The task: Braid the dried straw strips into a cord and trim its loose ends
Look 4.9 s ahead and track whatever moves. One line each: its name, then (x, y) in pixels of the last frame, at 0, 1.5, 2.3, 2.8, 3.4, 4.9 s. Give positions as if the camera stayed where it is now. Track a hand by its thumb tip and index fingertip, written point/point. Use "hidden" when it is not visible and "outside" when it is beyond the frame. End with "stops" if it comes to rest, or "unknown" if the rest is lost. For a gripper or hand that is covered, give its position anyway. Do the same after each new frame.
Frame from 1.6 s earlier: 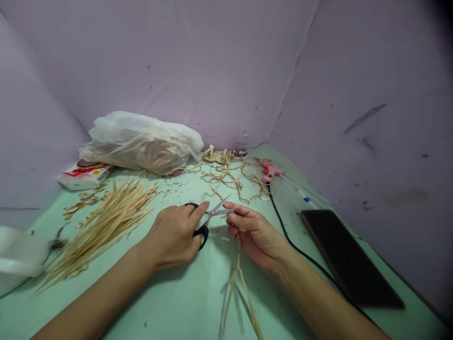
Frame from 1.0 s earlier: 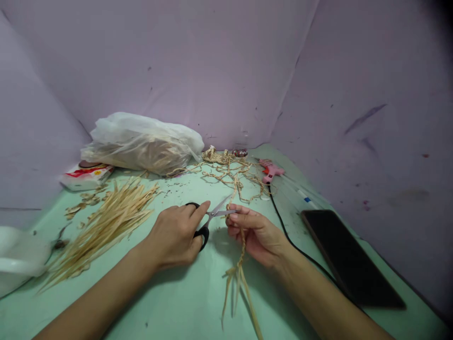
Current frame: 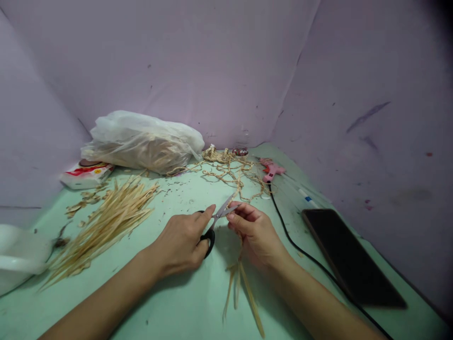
black-handled scissors: (214, 219) (194, 202) (209, 214) (208, 211) (206, 207) (162, 189)
braided straw cord: (236, 213) (210, 222) (216, 218) (223, 212) (199, 246) (217, 209)
left hand: (204, 238)/(216, 209) (207, 210)/(203, 201) (219, 234)/(217, 216) unknown
right hand: (227, 214)/(230, 205) (212, 233)/(207, 223) (220, 217)/(221, 212) (219, 218)/(222, 215) (196, 263)/(193, 261) (219, 219)/(221, 220)

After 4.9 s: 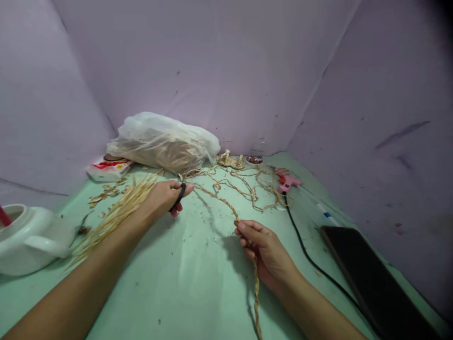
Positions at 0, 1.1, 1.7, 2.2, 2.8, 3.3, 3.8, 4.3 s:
black-handled scissors: (181, 189) (226, 223) (218, 210) (225, 218) (224, 218) (225, 220) (223, 219) (219, 211)
braided straw cord: (234, 214) (246, 217) (247, 215) (248, 213) (249, 213) (249, 213) (249, 210) (241, 219)
left hand: (192, 192)/(186, 197) (213, 242)/(228, 218) (210, 229)/(220, 227) (212, 236)/(221, 209) (212, 235)/(221, 212) (211, 236)/(225, 214) (210, 233)/(223, 222) (212, 227)/(219, 223)
right hand: (236, 226)/(237, 226) (243, 224)/(244, 221) (247, 219)/(247, 216) (249, 215)/(245, 214) (248, 215)/(244, 211) (249, 215)/(245, 211) (250, 213)/(246, 211) (240, 221)/(237, 223)

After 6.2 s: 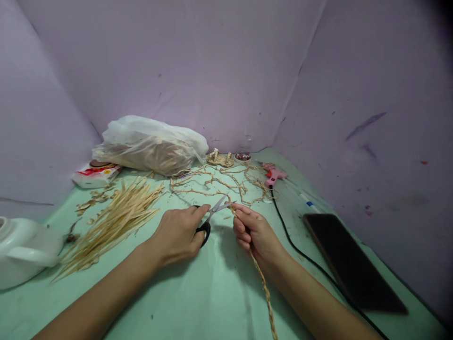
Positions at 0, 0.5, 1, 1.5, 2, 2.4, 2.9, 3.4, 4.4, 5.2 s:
black-handled scissors: (211, 213) (210, 215) (195, 196) (181, 199) (188, 196) (189, 195) (207, 210) (212, 218) (210, 222) (191, 202)
braided straw cord: (232, 209) (231, 212) (230, 210) (200, 237) (202, 235) (205, 232) (226, 211) (229, 214) (231, 214) (212, 227)
left hand: (201, 230)/(210, 209) (197, 229)/(211, 210) (196, 212)/(200, 199) (194, 206)/(186, 193) (202, 208)/(194, 194) (202, 207)/(195, 194) (204, 225)/(209, 213) (204, 234)/(212, 210) (194, 232)/(212, 224) (206, 211)/(197, 200)
right hand: (234, 211)/(229, 206) (232, 213)/(228, 209) (232, 212)/(226, 206) (207, 258)/(206, 255) (205, 251)/(202, 254) (205, 244)/(209, 246) (226, 217)/(226, 214) (227, 218)/(224, 217) (230, 217)/(229, 217) (217, 234)/(215, 231)

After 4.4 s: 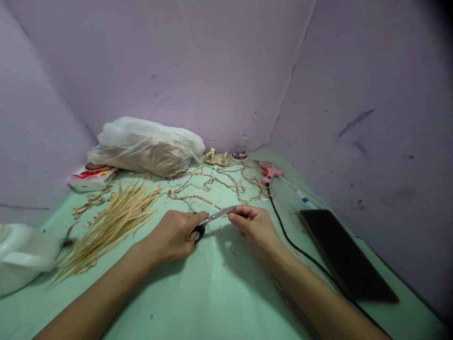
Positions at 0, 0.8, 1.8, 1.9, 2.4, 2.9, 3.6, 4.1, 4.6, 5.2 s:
black-handled scissors: (207, 221) (188, 202) (211, 219) (210, 219) (187, 198) (187, 201) (211, 219) (209, 220) (211, 222) (192, 201)
braided straw cord: (228, 212) (209, 226) (228, 208) (228, 208) (221, 206) (206, 224) (227, 211) (225, 212) (226, 210) (223, 207)
left hand: (191, 232)/(209, 223) (204, 210)/(194, 200) (199, 234)/(211, 213) (197, 234)/(212, 215) (200, 207)/(194, 198) (204, 211)/(193, 198) (204, 235)/(210, 214) (195, 235)/(209, 215) (197, 238)/(213, 236) (200, 215)/(199, 205)
right hand: (226, 215)/(226, 215) (214, 233)/(212, 230) (228, 211)/(228, 214) (228, 211)/(227, 212) (225, 215)/(224, 212) (207, 235)/(208, 234) (224, 213)/(227, 214) (222, 215)/(224, 218) (223, 215)/(224, 215) (223, 216)/(225, 214)

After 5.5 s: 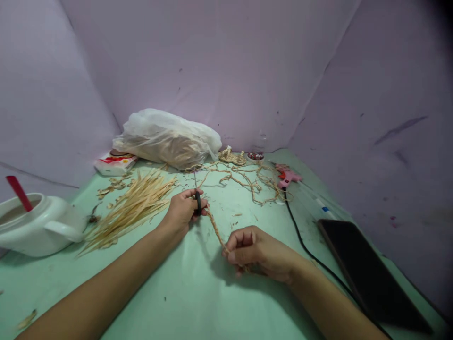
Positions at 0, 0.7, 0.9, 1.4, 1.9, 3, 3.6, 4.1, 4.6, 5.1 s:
black-handled scissors: (197, 194) (211, 195) (221, 206) (225, 213) (223, 211) (205, 190) (202, 187) (224, 214) (220, 218) (214, 196)
braided straw cord: (218, 234) (228, 219) (241, 208) (242, 211) (242, 209) (222, 229) (235, 213) (243, 211) stops
left hand: (210, 201)/(204, 193) (222, 206)/(217, 200) (220, 222)/(223, 216) (214, 229)/(226, 209) (211, 223)/(220, 222) (218, 202)/(209, 189) (207, 202)/(206, 190) (212, 228)/(223, 210) (205, 228)/(221, 216) (210, 213)/(217, 204)
right hand: (228, 257)/(229, 254) (225, 228)/(228, 222) (239, 214)/(241, 210) (239, 215)/(238, 210) (240, 214)/(240, 207) (215, 254)/(211, 249) (233, 222)/(228, 218) (239, 217)/(238, 218) (237, 220)/(239, 228) (238, 217)/(233, 212)

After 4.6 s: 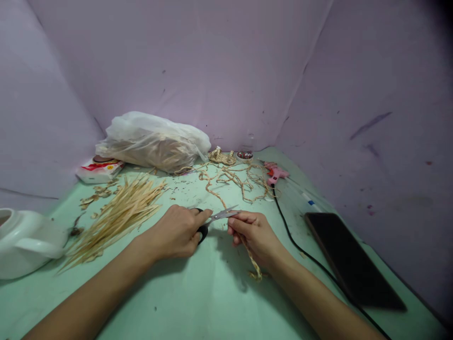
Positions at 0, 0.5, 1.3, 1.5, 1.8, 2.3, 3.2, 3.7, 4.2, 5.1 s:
black-handled scissors: (210, 220) (202, 199) (180, 192) (182, 191) (195, 197) (193, 196) (215, 216) stops
braided straw cord: (229, 212) (229, 210) (202, 235) (201, 238) (212, 230) (226, 213) (234, 209) stops
left hand: (195, 232)/(211, 218) (199, 216)/(206, 207) (193, 198)/(185, 183) (195, 201)/(188, 184) (206, 215)/(202, 195) (203, 210)/(200, 198) (205, 232)/(215, 209) (202, 229)/(218, 219) (203, 231)/(215, 208) (200, 229)/(212, 207)
right hand: (226, 221)/(228, 229) (227, 218)/(222, 213) (199, 258)/(200, 258) (199, 257)/(196, 256) (211, 237)/(199, 245) (222, 218)/(222, 221) (232, 212)/(228, 211) (234, 211)/(230, 207) stops

